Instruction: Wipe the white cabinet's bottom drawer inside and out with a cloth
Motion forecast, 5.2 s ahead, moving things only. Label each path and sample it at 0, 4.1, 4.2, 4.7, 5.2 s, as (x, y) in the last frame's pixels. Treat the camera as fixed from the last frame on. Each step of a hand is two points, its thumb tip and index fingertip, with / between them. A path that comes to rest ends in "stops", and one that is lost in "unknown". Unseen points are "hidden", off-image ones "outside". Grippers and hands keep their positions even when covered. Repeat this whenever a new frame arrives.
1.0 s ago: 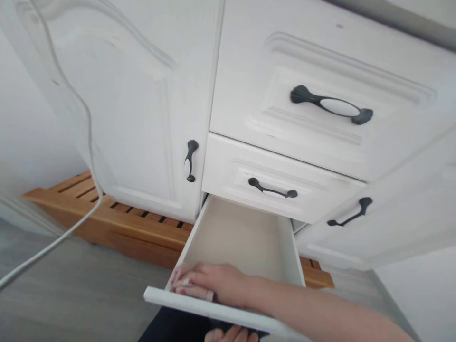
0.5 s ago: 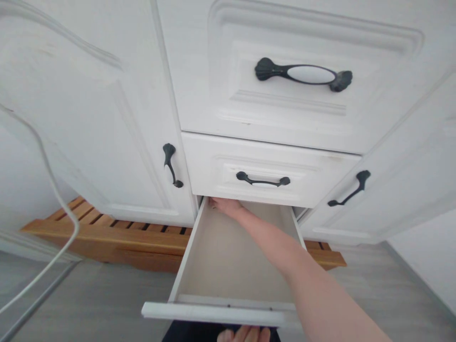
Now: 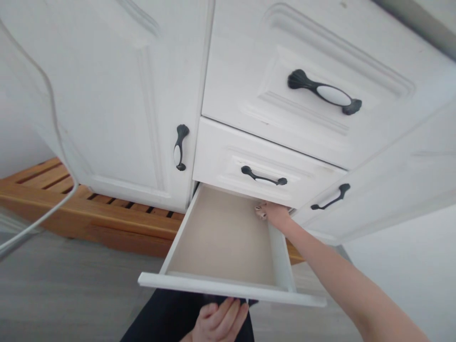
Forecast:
pink and white cloth: hidden (221, 253) (204, 249) (190, 248) (131, 274)

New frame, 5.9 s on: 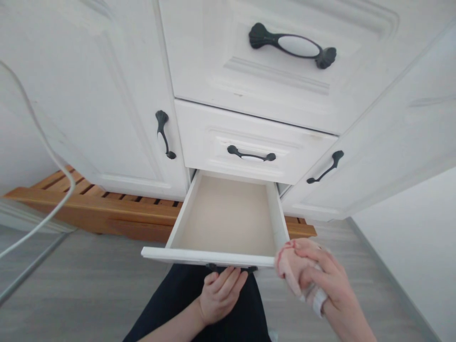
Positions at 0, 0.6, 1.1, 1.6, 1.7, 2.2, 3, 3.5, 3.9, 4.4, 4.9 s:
pink and white cloth: (298, 272) (276, 271) (288, 226) (232, 187) (215, 186) (190, 189) (257, 194) (186, 183) (204, 202) (233, 211) (271, 210)
white drawer with black handle: (229, 239) (235, 201) (236, 192) stops
left hand: (234, 284)/(245, 278) (235, 221)/(245, 210) (234, 213)/(242, 198) (217, 258)/(218, 244) (217, 255)/(218, 242) stops
right hand: (303, 277)/(301, 291) (275, 274)/(274, 262) (289, 235)/(287, 228) (242, 198)/(232, 183) (226, 192)/(213, 178) (191, 191)/(185, 186) (267, 198)/(260, 185) (191, 189)/(180, 179) (203, 205)/(201, 203) (241, 210)/(230, 205) (278, 211)/(272, 201)

